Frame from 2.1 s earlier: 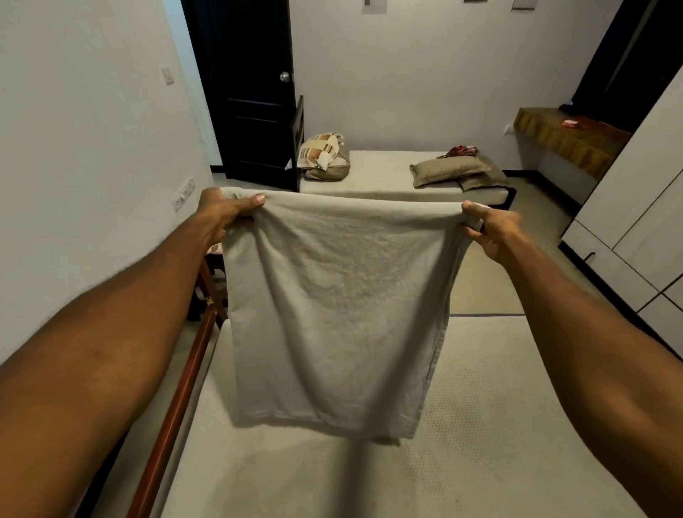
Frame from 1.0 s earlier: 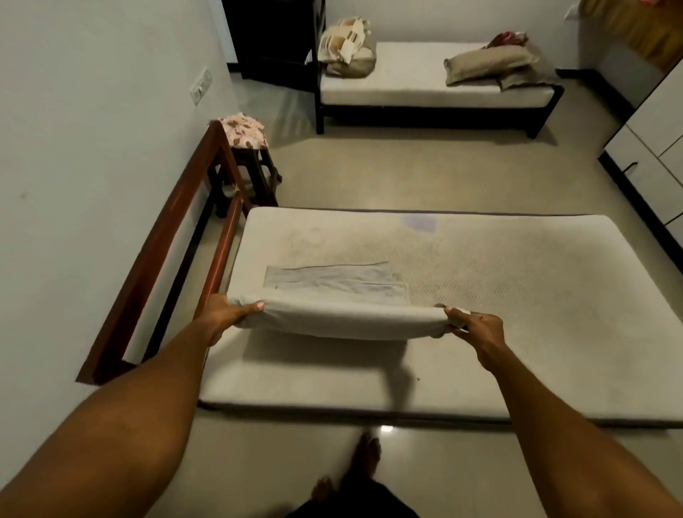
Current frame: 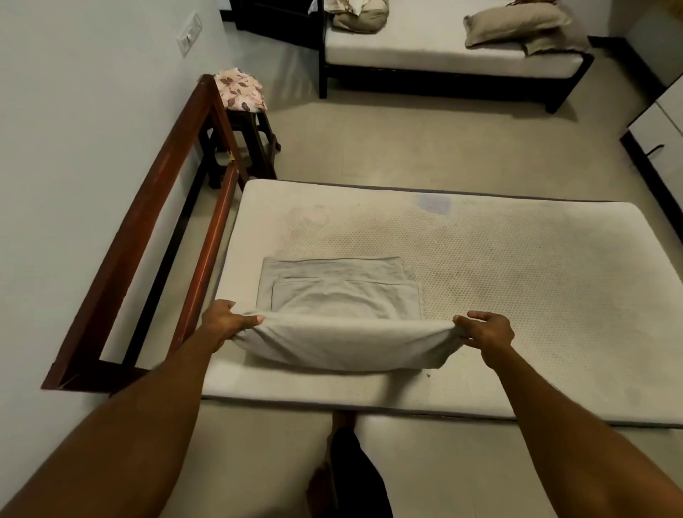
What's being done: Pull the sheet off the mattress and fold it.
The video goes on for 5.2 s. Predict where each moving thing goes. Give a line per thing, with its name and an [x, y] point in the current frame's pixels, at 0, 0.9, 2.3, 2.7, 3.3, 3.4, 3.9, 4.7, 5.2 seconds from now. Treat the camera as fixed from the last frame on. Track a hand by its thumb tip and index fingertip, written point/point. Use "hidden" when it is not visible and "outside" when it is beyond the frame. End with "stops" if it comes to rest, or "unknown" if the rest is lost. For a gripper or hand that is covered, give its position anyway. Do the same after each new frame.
light grey bed sheet: [341, 320] [342, 306] [344, 308] [342, 307] [347, 298] [347, 287] [336, 207] [333, 289] [331, 286]
left hand: [266, 316]/[244, 309] [286, 258]/[277, 258] [340, 266]/[337, 256] [340, 265]/[337, 261] [341, 258]/[333, 259] [336, 248]/[327, 251] [301, 168]/[296, 174] [285, 312]/[285, 317] [290, 294]/[288, 290]
right hand: [451, 318]/[466, 317] [401, 258]/[400, 259] unknown

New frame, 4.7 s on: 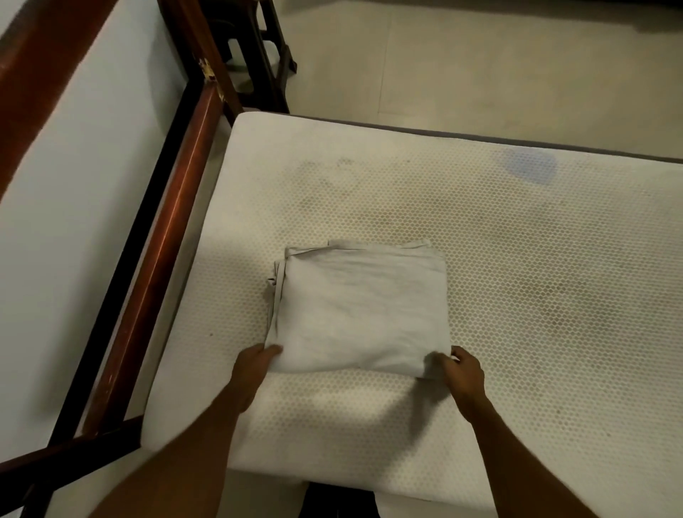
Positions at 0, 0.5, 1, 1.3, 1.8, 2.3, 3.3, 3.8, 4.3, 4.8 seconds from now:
light grey bed sheet: [361, 310] [359, 306] [349, 317] [350, 314] [349, 315] [350, 316] [308, 303] [303, 312] [300, 316] [304, 321]
left hand: [282, 346]/[282, 350] [290, 319]/[287, 308] [312, 324]/[302, 299] [327, 295]/[320, 269] [295, 316]/[268, 307] [293, 315]/[282, 321] unknown
right hand: [434, 353]/[435, 357] [435, 309]/[439, 305] [381, 319]/[394, 292] [370, 305]/[381, 277] [407, 311]/[435, 295] [408, 311]/[424, 313] [310, 343]/[318, 292] [268, 348]/[279, 316] [291, 348]/[307, 316] [326, 345]/[358, 351]

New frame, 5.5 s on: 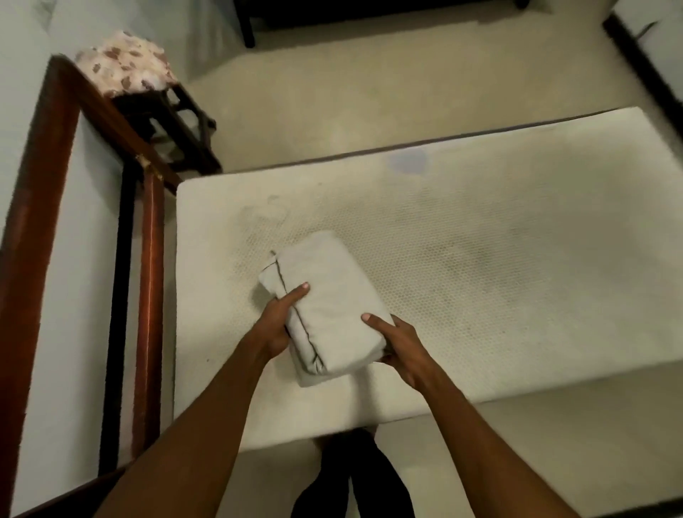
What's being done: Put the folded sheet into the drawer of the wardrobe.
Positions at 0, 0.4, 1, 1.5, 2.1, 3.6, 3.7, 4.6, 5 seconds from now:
light grey bed sheet: [326, 307] [622, 319] outside outside outside outside outside outside outside
left hand: [318, 287]/[318, 286] [650, 288]/[605, 274] outside outside outside outside outside outside outside
right hand: [368, 321]/[371, 318] outside/[661, 356] outside outside outside outside outside outside outside

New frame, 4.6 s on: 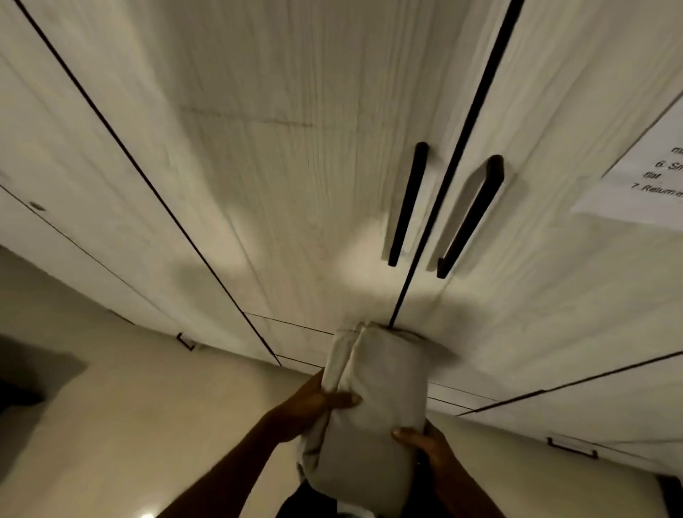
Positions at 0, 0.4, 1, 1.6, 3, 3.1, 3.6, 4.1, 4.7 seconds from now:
light grey bed sheet: [368, 417] [349, 426] [310, 442] [307, 434] [299, 433] [305, 430] [314, 434] [336, 436] [351, 434]
wardrobe drawer with black handle: [442, 407] [442, 407] [442, 407] [442, 407] [360, 407] [361, 420] [363, 446] [354, 446] [354, 446]
left hand: [364, 399]/[354, 368] [344, 415]/[331, 381] [305, 433]/[304, 407] [306, 427]/[302, 409] [293, 421]/[297, 408] [298, 419]/[302, 405] [310, 435]/[305, 420] [334, 460]/[336, 458] [333, 462]/[335, 433]
right hand: [387, 445]/[390, 418] [367, 442]/[378, 415] [342, 442]/[339, 442] [352, 406]/[353, 410] [339, 454]/[351, 444] [332, 474]/[346, 461] [324, 513]/[325, 517] [376, 438]/[380, 430] [357, 455]/[376, 429]

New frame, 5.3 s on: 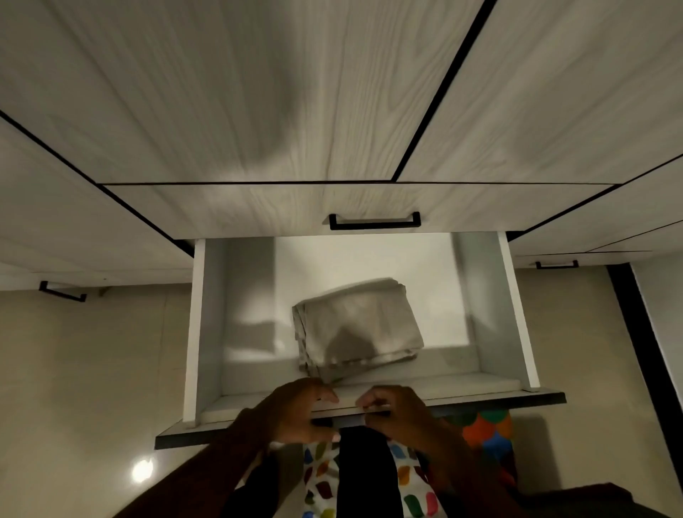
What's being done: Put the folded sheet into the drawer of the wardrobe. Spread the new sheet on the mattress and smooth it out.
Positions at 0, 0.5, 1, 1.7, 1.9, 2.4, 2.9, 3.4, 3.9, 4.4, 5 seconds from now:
wardrobe drawer with black handle: [363, 336] [363, 336] [359, 292] [354, 251] [354, 247] [355, 251] [355, 251] hidden hidden hidden hidden
left hand: [336, 436]/[338, 403] [330, 427]/[323, 420] [324, 356]/[320, 357] [334, 280]/[312, 244] [332, 282]/[313, 241] [313, 281]/[293, 246] [56, 403]/[18, 384] unknown
right hand: [363, 423]/[358, 407] [366, 414]/[375, 407] [368, 341]/[376, 348] [348, 290]/[365, 247] [351, 291]/[366, 243] [346, 281]/[354, 247] [85, 380]/[72, 332] unknown

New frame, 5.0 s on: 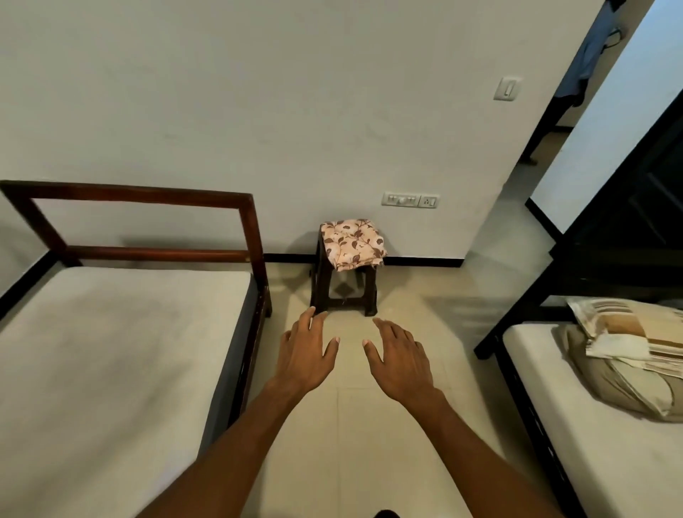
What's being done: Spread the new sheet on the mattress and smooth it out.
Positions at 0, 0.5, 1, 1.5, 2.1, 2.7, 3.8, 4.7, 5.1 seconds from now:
peach floral bed sheet: [352, 242] [352, 242] [352, 242] [351, 241] [355, 256] [333, 223] [259, 240] [162, 272] [134, 288]
left hand: [337, 339]/[326, 315] [345, 233]/[334, 222] [338, 204]/[332, 200] [337, 221]/[330, 222] [344, 228]/[334, 238] [335, 184]/[333, 192] [239, 197]/[241, 208] [168, 233]/[157, 229] [128, 246]/[132, 250]
right hand: [367, 342]/[376, 322] [367, 229]/[373, 222] [354, 200]/[360, 197] [348, 217]/[352, 214] [351, 232]/[360, 231] [350, 193]/[354, 200] [290, 210]/[263, 195] [149, 207]/[156, 229] [111, 237]/[113, 248]

